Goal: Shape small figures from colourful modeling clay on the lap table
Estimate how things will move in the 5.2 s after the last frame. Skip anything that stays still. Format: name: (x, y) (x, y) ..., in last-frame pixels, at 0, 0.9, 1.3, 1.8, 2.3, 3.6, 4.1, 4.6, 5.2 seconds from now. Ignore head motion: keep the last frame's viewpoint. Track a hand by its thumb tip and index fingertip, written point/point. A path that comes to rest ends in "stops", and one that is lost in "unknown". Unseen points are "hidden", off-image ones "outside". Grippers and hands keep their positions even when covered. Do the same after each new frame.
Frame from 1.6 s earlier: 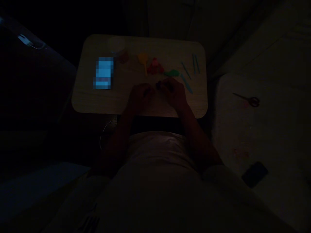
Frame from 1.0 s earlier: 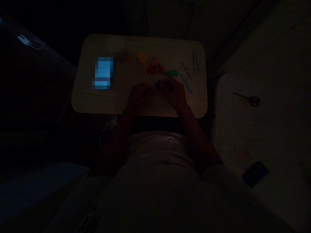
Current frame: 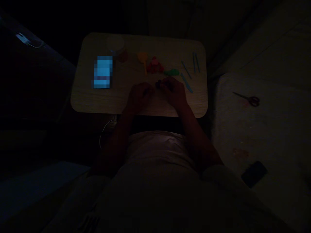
left hand: (152, 90)/(153, 93) (152, 90)/(153, 93) (152, 90)/(153, 93) (153, 90)/(153, 93) (153, 90)/(153, 93) (151, 88)/(152, 92) (146, 81)/(147, 80) (155, 95)/(149, 97) (149, 84)/(146, 95)
right hand: (159, 83)/(161, 85) (159, 83)/(161, 85) (159, 83)/(161, 85) (159, 83)/(161, 85) (159, 82)/(161, 85) (159, 83)/(161, 85) (171, 77)/(164, 78) (171, 77)/(168, 75) (165, 79)/(164, 78)

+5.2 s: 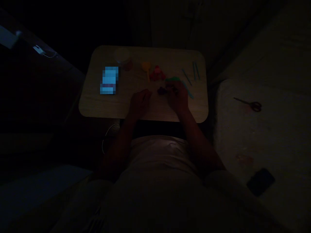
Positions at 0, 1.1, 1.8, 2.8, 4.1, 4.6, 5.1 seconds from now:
left hand: (152, 90)/(150, 100) (155, 98)/(158, 94) (155, 99)/(158, 93) (155, 98)/(159, 94) (156, 98)/(156, 101) (155, 98)/(156, 94) (157, 98)/(157, 99)
right hand: (168, 86)/(166, 85) (164, 91)/(166, 91) (164, 90)/(165, 90) (161, 92)/(164, 91) stops

